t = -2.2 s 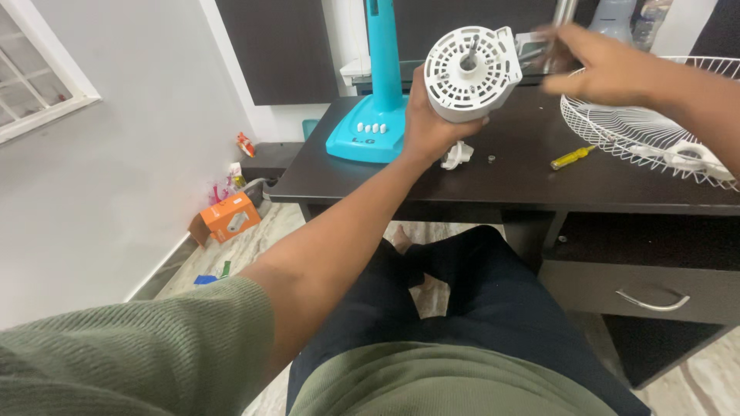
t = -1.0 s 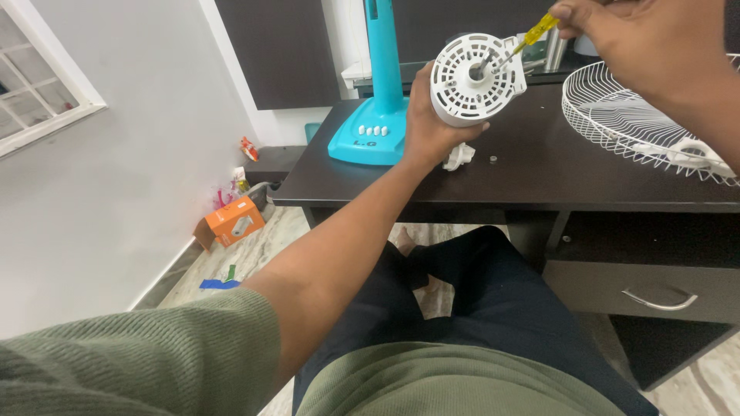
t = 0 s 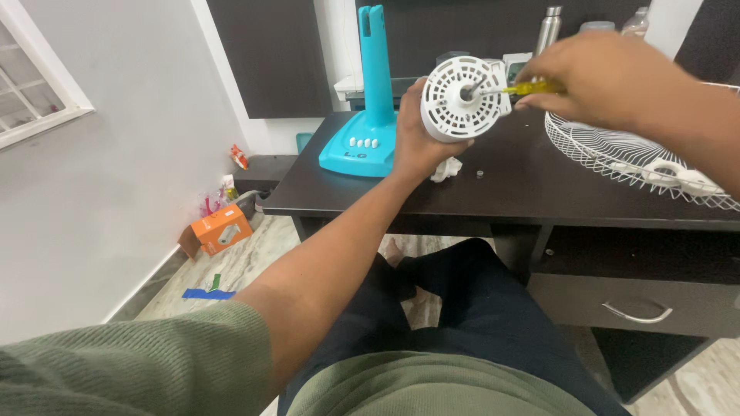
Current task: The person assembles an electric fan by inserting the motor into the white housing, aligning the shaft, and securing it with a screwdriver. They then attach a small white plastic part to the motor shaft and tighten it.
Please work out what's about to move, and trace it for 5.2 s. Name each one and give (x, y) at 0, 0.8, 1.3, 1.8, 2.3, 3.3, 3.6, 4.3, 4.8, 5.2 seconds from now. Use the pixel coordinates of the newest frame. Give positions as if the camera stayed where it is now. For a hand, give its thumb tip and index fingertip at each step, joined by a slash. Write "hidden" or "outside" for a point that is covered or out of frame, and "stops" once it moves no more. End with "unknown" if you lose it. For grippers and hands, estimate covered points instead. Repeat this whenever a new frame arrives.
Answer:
white fan motor housing: (462, 98) (469, 105) (474, 111) (467, 101) (467, 102) (467, 104) (457, 93) (437, 81) (428, 80) (431, 83)
yellow screwdriver: (524, 89) (526, 89) (535, 91) (533, 99) (528, 114) (517, 121) (525, 117) (513, 156) (518, 159) (522, 163)
small white plastic bracket: (446, 169) (446, 169) (446, 169) (446, 169) (446, 169) (446, 169) (446, 169) (446, 169) (441, 167) (519, 132)
left hand: (469, 140)/(432, 79) (474, 144)/(442, 83) (472, 152)/(451, 89) (476, 141)/(442, 80) (474, 142)/(439, 78) (470, 145)/(442, 83) (466, 134)/(423, 75) (464, 122)/(409, 75) stops
right hand: (526, 102)/(531, 75) (524, 103)/(525, 87) (525, 103)/(534, 93) (519, 114)/(528, 95) (509, 124)/(521, 113) (506, 122)/(514, 125) (546, 117)/(536, 127) (493, 165)/(506, 148) (463, 164)/(465, 151) (534, 131)/(541, 125)

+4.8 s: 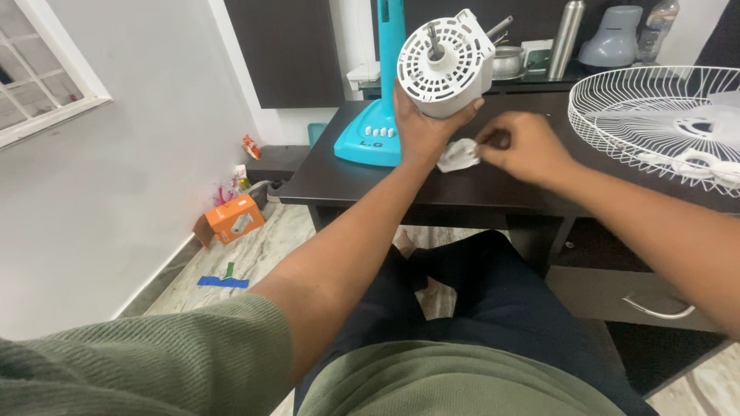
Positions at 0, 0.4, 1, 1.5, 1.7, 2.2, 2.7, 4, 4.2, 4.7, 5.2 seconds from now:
white fan motor housing: (445, 66) (448, 69) (468, 56) (474, 93) (489, 93) (507, 107) (521, 108) (536, 103) (538, 102) (531, 105) (524, 108)
small white plastic bracket: (459, 155) (540, 120) (561, 127) hidden hidden hidden hidden hidden hidden hidden hidden
turquoise fan base stand: (379, 119) (379, 119) (379, 119) (379, 119) (379, 119) (379, 119) (379, 119) (449, 126) stops
left hand: (479, 104)/(421, 64) (482, 107)/(426, 62) (486, 84)/(445, 35) (466, 108)/(470, 73) (479, 107)/(477, 69) (502, 116)/(498, 78) (423, 79)/(413, 75) (428, 144)/(409, 133) (426, 140)/(406, 128) (491, 103)/(460, 71) (505, 123)/(480, 82)
right hand: (480, 154)/(482, 140) (554, 120)/(561, 113) (547, 131)/(554, 115) (514, 137)/(552, 98) (521, 127)/(550, 92) (540, 120)/(541, 98) (558, 113)/(553, 102) (572, 107)/(569, 100) (576, 104)/(570, 97) (575, 101)/(560, 103) (574, 99)/(556, 103)

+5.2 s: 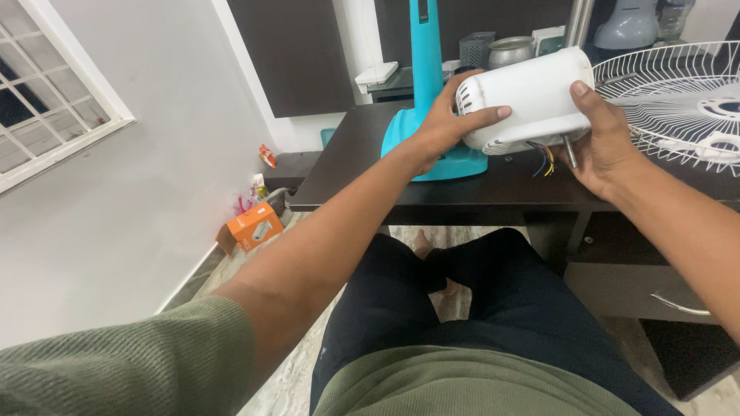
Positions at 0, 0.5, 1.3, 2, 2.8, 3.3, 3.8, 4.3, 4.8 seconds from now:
white fan motor housing: (525, 101) (525, 101) (502, 93) (367, 98) (355, 111) (372, 112) (426, 101) (429, 106) (433, 109)
small white plastic bracket: hidden hidden (549, 122) (549, 122) (549, 122) (549, 122) (546, 98) (516, 74) (519, 72)
turquoise fan base stand: (425, 127) (425, 127) (425, 127) (425, 127) (446, 89) (486, 120) stops
left hand: (505, 118)/(479, 77) (502, 118)/(479, 79) (473, 94)/(459, 69) (349, 107)/(350, 97) (339, 117)/(340, 116) (355, 118)/(355, 113) (413, 104)/(409, 107) (417, 109)/(411, 106) (421, 113)/(415, 108)
right hand: (576, 89)/(561, 93) (575, 88)/(557, 92) (546, 56)/(539, 66) (423, 77)/(447, 50) (438, 51)/(451, 1) (473, 74)/(487, 39) (560, 115)/(581, 98) (541, 76)/(542, 73) (544, 69)/(543, 74)

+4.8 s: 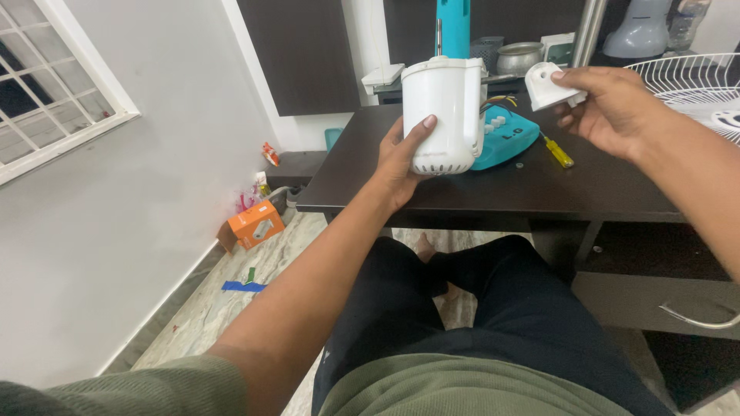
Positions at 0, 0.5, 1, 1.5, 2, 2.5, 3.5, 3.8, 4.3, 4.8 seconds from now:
white fan motor housing: (443, 116) (440, 114) (440, 114) (440, 114) (437, 114) (437, 114) (436, 114) (430, 109) (421, 107) (411, 116)
small white plastic bracket: (549, 87) (554, 79) (545, 82) (529, 64) (538, 51) (530, 57) (493, 94) (485, 90) (473, 76) (477, 89)
left hand: (431, 119)/(424, 114) (428, 118)/(423, 113) (428, 119)/(422, 114) (426, 119)/(421, 115) (425, 117)/(418, 117) (422, 116)/(418, 116) (420, 117)/(421, 117) (419, 117)/(416, 110) (407, 110)/(414, 113) (394, 106)/(398, 117)
right hand: (559, 78)/(557, 83) (572, 60)/(547, 72) (560, 62)/(549, 68) (543, 54)/(548, 36) (553, 45)/(551, 23) (542, 50)/(542, 31) (508, 92)/(500, 74) (509, 74)/(501, 65) (491, 86)/(491, 51) (474, 107)/(474, 91)

